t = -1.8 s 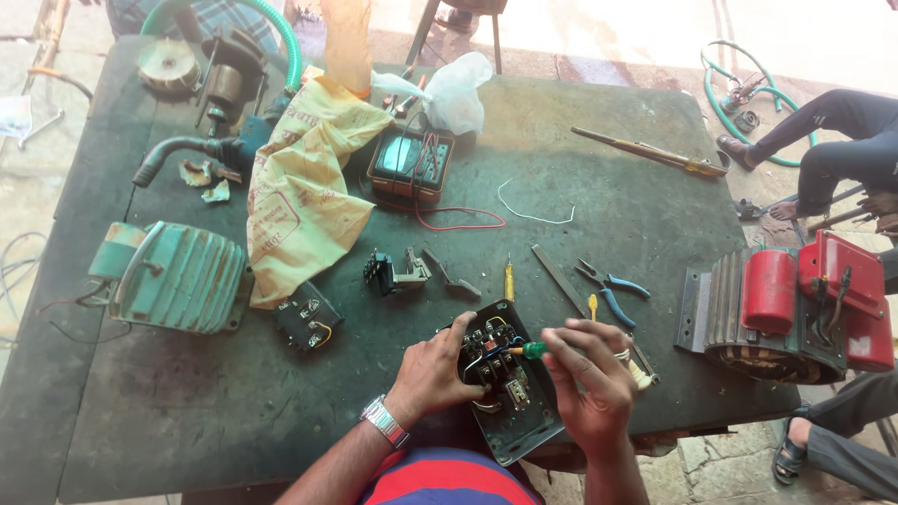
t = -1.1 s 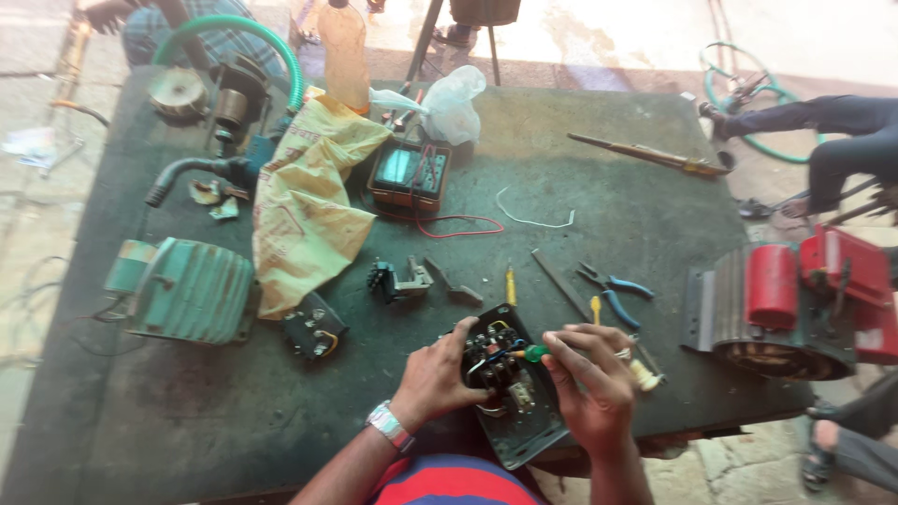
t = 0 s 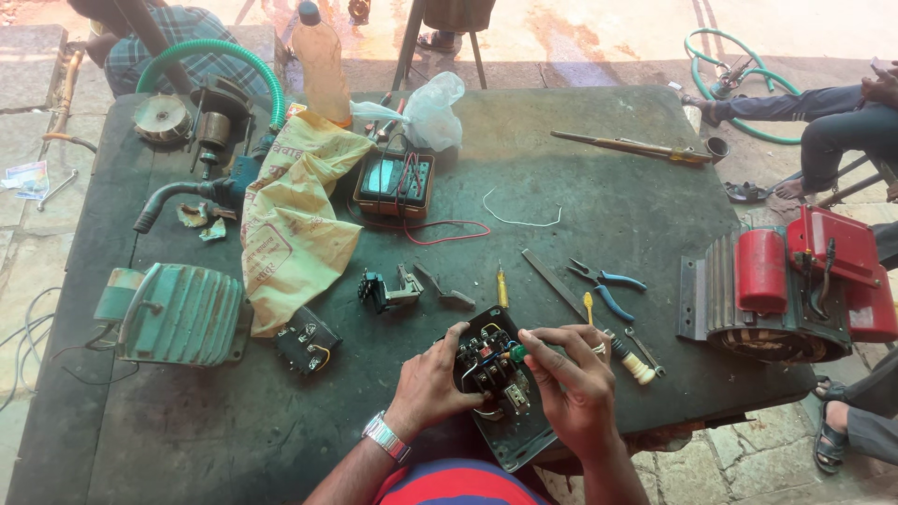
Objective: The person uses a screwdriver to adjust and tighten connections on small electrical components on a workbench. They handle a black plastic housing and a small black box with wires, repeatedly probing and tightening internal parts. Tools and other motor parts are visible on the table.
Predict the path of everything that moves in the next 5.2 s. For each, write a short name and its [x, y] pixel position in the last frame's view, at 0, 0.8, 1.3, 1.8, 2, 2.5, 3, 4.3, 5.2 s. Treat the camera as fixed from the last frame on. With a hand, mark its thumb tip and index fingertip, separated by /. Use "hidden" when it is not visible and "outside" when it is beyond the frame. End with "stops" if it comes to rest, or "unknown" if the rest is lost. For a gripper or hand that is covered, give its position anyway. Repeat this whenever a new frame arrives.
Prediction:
green-handled screwdriver with yellow shaft: [515, 353] [516, 355] [517, 362] hidden hidden hidden hidden hidden [554, 357]
left hand: [485, 400]/[464, 322] [486, 395]/[456, 315] [511, 355]/[492, 297] [567, 344]/[563, 331] [561, 332]/[562, 321] [552, 332]/[564, 331] [555, 356]/[563, 324] [571, 332]/[560, 329] [484, 393]/[466, 326]
right hand: [526, 354]/[523, 328] [529, 361]/[516, 334] [536, 365]/[535, 372] [513, 331]/[501, 322] [522, 324]/[511, 316] [524, 311]/[534, 287] [513, 343]/[491, 313] [520, 314]/[527, 287] [625, 339]/[607, 363]

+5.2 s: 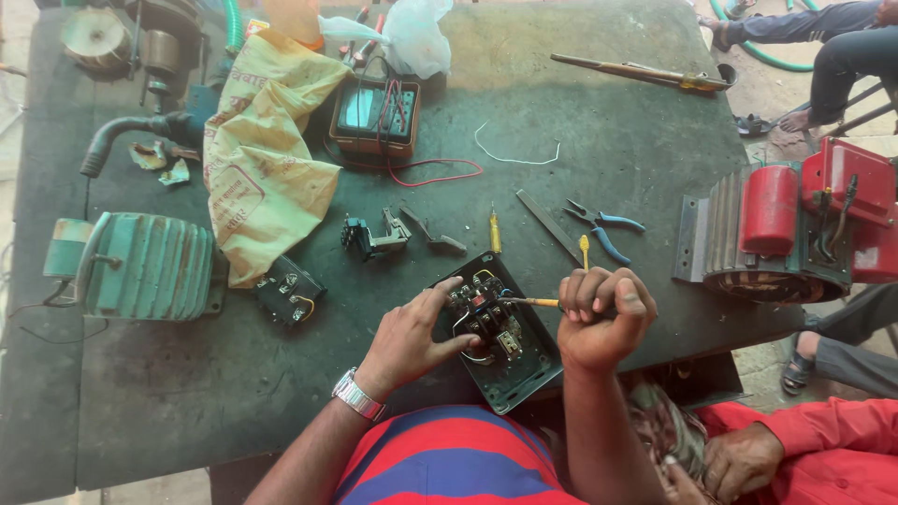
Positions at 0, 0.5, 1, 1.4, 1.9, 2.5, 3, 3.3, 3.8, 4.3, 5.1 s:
green-handled screwdriver with yellow shaft: [550, 303] [525, 285] [514, 279] [517, 281] [516, 289] hidden hidden hidden [548, 338] [559, 367] [563, 366]
left hand: [477, 339]/[458, 272] [473, 344]/[449, 256] [470, 341]/[447, 250] [472, 346]/[449, 259] [485, 290]/[466, 238] [577, 281]/[585, 269] [573, 274]/[581, 269] [560, 292]/[565, 266] [462, 341]/[459, 333] [455, 349]/[458, 340] [459, 345]/[459, 333]
right hand: [626, 284]/[605, 308] [584, 264]/[571, 291] [570, 263]/[560, 286] [560, 275]/[541, 267] [558, 271]/[548, 299] [575, 228]/[560, 221] [576, 238]/[593, 226] [536, 258]/[525, 264] [603, 322]/[585, 344] [611, 355]/[591, 375] [617, 362]/[596, 380]

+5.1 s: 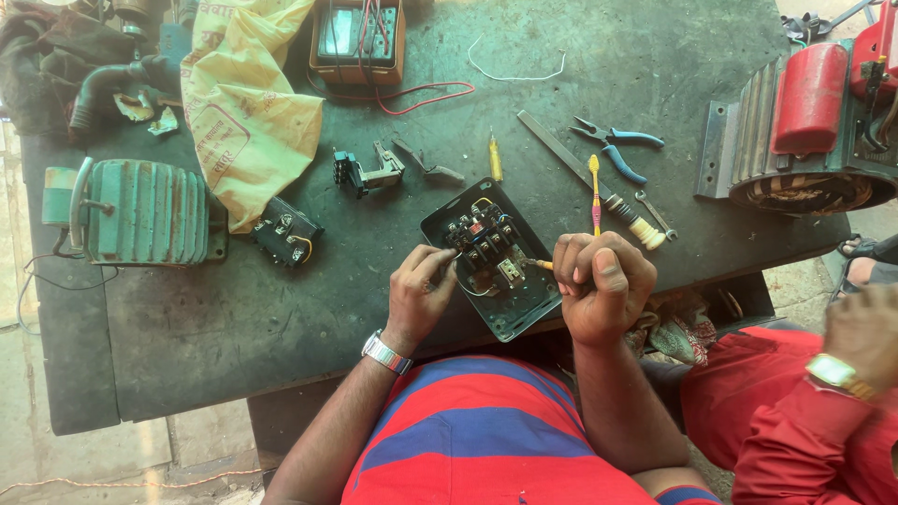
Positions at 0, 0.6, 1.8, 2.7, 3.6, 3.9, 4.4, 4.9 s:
green-handled screwdriver with yellow shaft: [550, 265] [551, 258] [479, 233] [458, 232] [464, 230] stops
left hand: [455, 264]/[454, 252] [453, 261]/[454, 250] [460, 255]/[460, 231] [459, 257]/[445, 262] stops
right hand: [606, 254]/[586, 278] [605, 251]/[584, 276] [521, 221]/[515, 236] [484, 246]/[477, 219] [483, 255]/[478, 233] [498, 248]/[479, 217] [497, 246]/[475, 220] [493, 251]/[478, 230]

